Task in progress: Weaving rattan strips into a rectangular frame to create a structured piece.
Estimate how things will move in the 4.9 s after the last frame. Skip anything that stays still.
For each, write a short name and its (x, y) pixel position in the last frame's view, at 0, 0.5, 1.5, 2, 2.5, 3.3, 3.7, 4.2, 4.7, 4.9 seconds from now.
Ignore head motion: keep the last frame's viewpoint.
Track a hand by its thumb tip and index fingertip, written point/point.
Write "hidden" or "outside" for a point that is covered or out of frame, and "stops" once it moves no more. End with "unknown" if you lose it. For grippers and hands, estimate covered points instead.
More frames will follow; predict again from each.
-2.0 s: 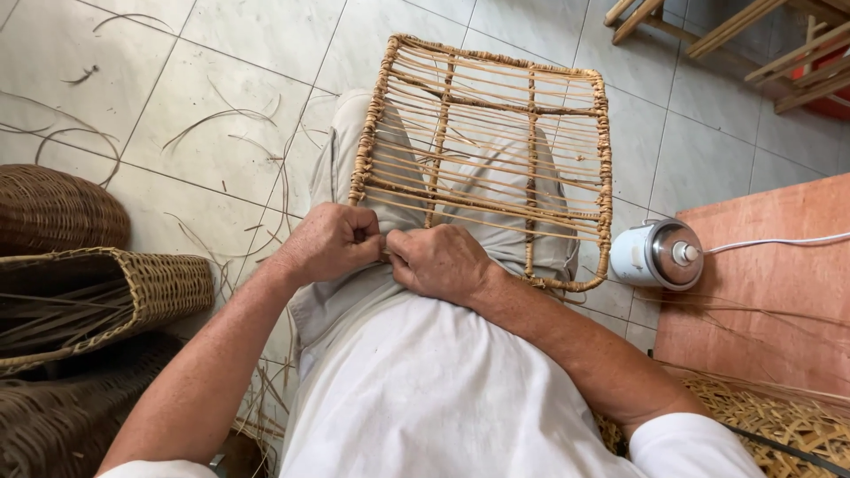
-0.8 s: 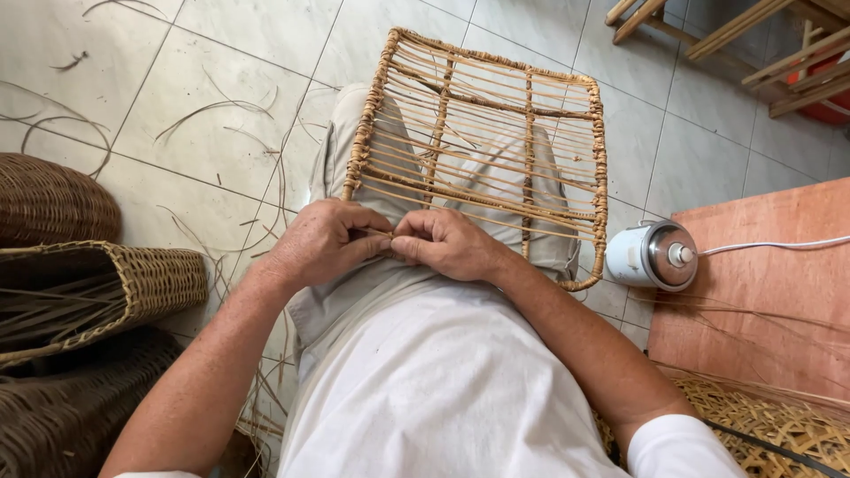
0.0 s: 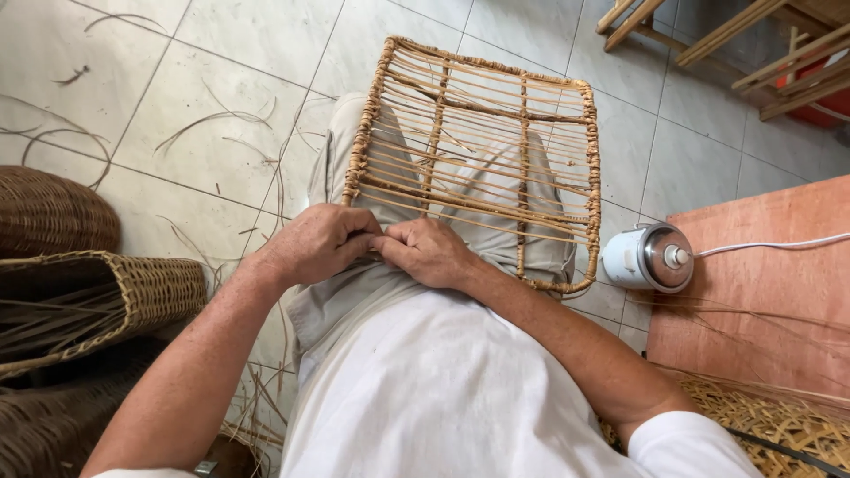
thin rattan strip: (379, 252) (380, 255) (402, 231) (422, 248) (371, 249) (383, 209) (388, 214) (404, 209) (375, 216) (354, 197)
left hand: (376, 244)/(376, 244) (370, 249)/(379, 245) (352, 223)/(343, 197) (356, 228)/(336, 209) (360, 228)/(335, 210) (348, 223)/(327, 207) (346, 220)/(328, 209) (346, 219)/(326, 204) (350, 228)/(328, 208) (349, 226)/(326, 210)
right hand: (374, 245)/(390, 269) (393, 261)/(395, 276) (412, 235)/(404, 248) (443, 255)/(421, 262) (390, 264)/(371, 263) (403, 219)/(386, 221) (403, 219)/(390, 231) (420, 216)/(414, 226) (387, 223)/(395, 235) (363, 200)/(371, 205)

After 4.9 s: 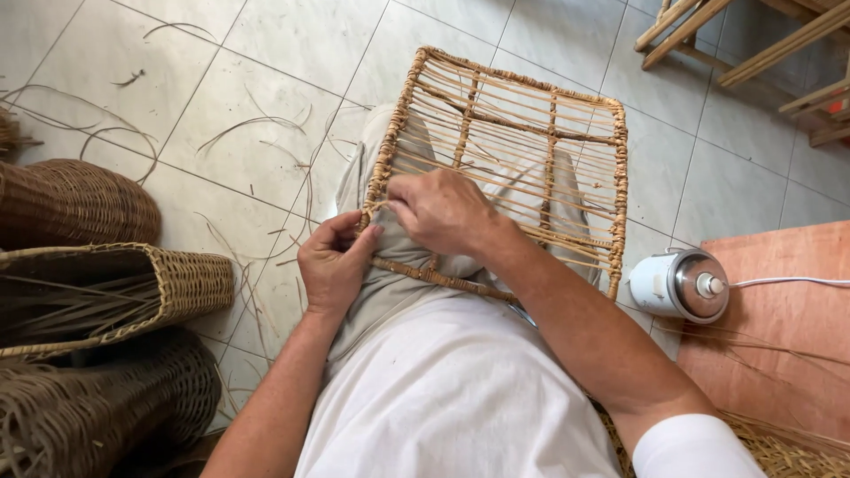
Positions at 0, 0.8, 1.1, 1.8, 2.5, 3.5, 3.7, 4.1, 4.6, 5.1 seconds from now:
thin rattan strip: (385, 203) (384, 207) (412, 224) (424, 229) (378, 223) (378, 218) (380, 217) (387, 212) (413, 220) (485, 256)
red-handled scissors: (526, 317) (526, 317) (526, 317) (526, 317) (526, 317) (526, 317) (526, 317) (535, 324) (544, 331) (551, 337)
left hand: (378, 231)/(358, 215) (378, 233)/(362, 212) (385, 237)/(367, 215) (378, 232)/(360, 216) (380, 236)/(363, 217) (377, 237)/(361, 218) (384, 231)/(361, 207) (379, 215)/(378, 213) stops
right hand: (395, 207)/(402, 212) (398, 207)/(407, 210) (419, 231)/(430, 236) (437, 234)/(441, 239) (389, 220)/(391, 222) (407, 216)/(376, 222) (405, 216)/(374, 212) (409, 219)/(399, 220) (432, 235)/(412, 203) (566, 350)/(564, 335)

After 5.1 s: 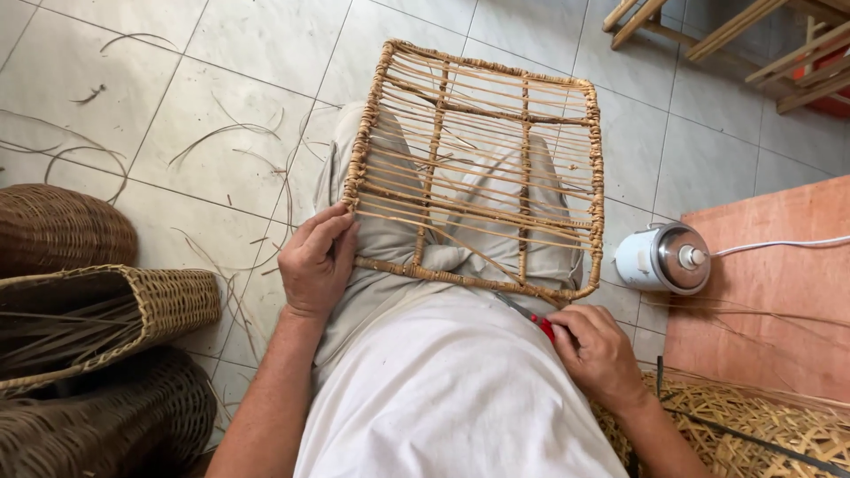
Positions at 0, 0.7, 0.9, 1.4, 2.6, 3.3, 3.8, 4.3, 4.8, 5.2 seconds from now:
rectangular rattan frame: (477, 171) (477, 169) (478, 171) (478, 168) (477, 163) (477, 163) (478, 164) (478, 163) (482, 167) (500, 171)
thin rattan strip: (465, 247) (468, 251) (467, 251) (494, 266) (352, 214) (352, 217) (352, 217) (353, 218) (429, 242) (491, 261)
red-handled scissors: (539, 321) (595, 366) (536, 291) (410, 224) (388, 217) (381, 219) (382, 220) (381, 220) (388, 225) (507, 295)
left hand: (353, 227)/(349, 219) (354, 229)/(351, 220) (354, 230)/(352, 224) (351, 230)/(351, 225) (350, 228)/(347, 222) (349, 227)/(348, 222) (349, 228)/(348, 223) (349, 227)/(348, 225) (326, 225)/(328, 230) (354, 204)/(338, 183)
right hand: (556, 333)/(553, 318) (611, 394)/(621, 388) (552, 317)/(554, 317) (432, 234)/(443, 216) (409, 237)/(426, 212) (404, 236)/(420, 211) (405, 241)/(420, 213) (403, 241)/(417, 213) (414, 240)/(427, 224) (522, 317)/(536, 308)

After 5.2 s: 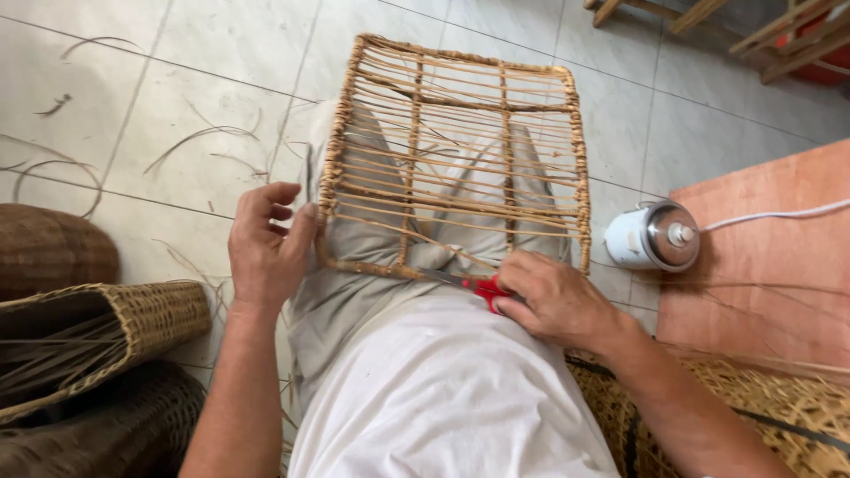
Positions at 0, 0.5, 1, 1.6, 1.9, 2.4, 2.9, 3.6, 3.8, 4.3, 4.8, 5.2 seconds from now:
thin rattan strip: (458, 252) (456, 253) (468, 238) (478, 248) (480, 244) (493, 256) (510, 263) (526, 249) (517, 246) (505, 241) (511, 262) (511, 265)
red-handled scissors: (474, 284) (532, 317) (540, 308) stops
left hand: (313, 208)/(296, 188) (351, 223)/(344, 207) (344, 223)/(334, 204) (337, 218)/(332, 212) (367, 230)/(348, 205) (463, 255)/(462, 247) (502, 258)/(492, 263) (507, 260)/(506, 258) (510, 256)/(508, 256) (478, 249)/(474, 245) (499, 247)/(487, 254) (494, 241)/(491, 250)
right hand: (493, 304)/(506, 294) (556, 328)/(554, 322) (500, 254)/(502, 255) (534, 260)/(517, 230) (519, 260)/(502, 244) (532, 261)/(523, 257) (534, 269)/(532, 271) (566, 258)/(554, 253) (544, 252)/(527, 250) (544, 249)/(539, 242) (538, 266)/(539, 274) (541, 267)/(537, 269)

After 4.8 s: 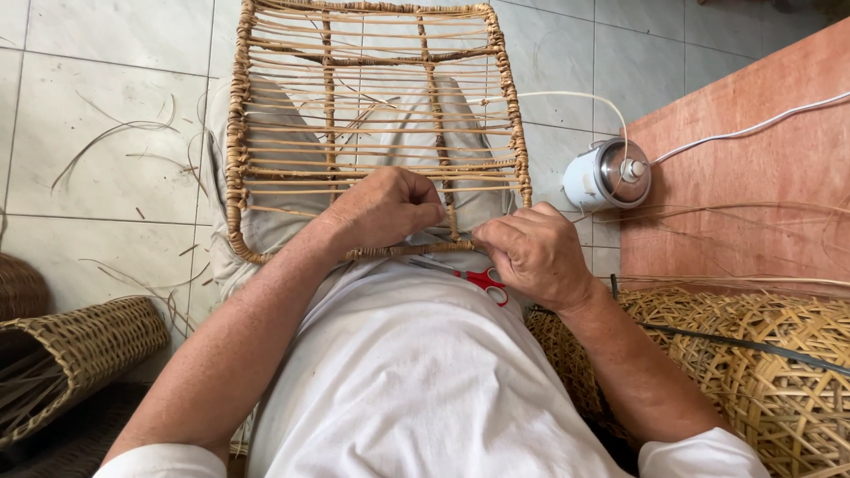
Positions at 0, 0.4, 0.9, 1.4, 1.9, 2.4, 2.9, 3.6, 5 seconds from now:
thin rattan strip: (460, 232) (459, 236) (441, 218) (455, 209) (415, 197) (402, 193) (402, 197) (400, 191) (415, 203)
red-handled scissors: (470, 276) (470, 276) (471, 279) (490, 284) (476, 268) (445, 250) (449, 249) (426, 231) (456, 286)
left hand: (439, 220)/(429, 229) (432, 215)/(431, 224) (429, 213)/(426, 216) (419, 212)/(429, 204) (407, 195)/(422, 197) (402, 193)/(417, 190) (399, 196)/(419, 191) (404, 188)/(423, 179) (393, 148)/(410, 148)
right hand: (482, 234)/(483, 242) (485, 234)/(480, 237) (492, 300)/(488, 281) (513, 300)/(515, 300) (491, 294)/(486, 292) (474, 271)/(461, 278) (485, 263)/(466, 277) (461, 243)/(442, 263) (476, 297)/(490, 303)

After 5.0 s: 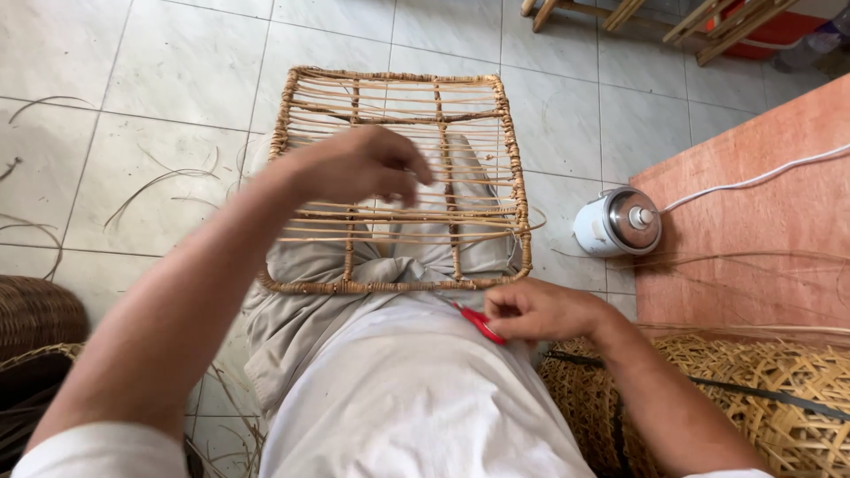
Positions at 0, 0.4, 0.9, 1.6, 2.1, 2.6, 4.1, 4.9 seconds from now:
rectangular rattan frame: (397, 179) (397, 179) (388, 169) (401, 165) (394, 167) (391, 167) (373, 169) (374, 174)
thin rattan strip: (436, 235) (436, 235) (411, 231) (413, 233) (408, 240) (405, 245) (367, 252) (387, 247)
red-handled scissors: (470, 316) (492, 316) stops
left hand: (415, 186)/(429, 186) (232, 216)/(224, 178) (298, 254)/(266, 201) (274, 258)/(251, 241) (254, 270)/(232, 254) (247, 273)/(219, 255) (483, 265)/(484, 249) (240, 233)/(231, 221)
right hand: (489, 328)/(503, 334) (525, 326)/(533, 325) (497, 249)/(498, 240) (525, 238)/(531, 238) (535, 249)/(539, 250) (545, 244)/(547, 246) (515, 249)/(516, 250) (512, 241)/(512, 242)

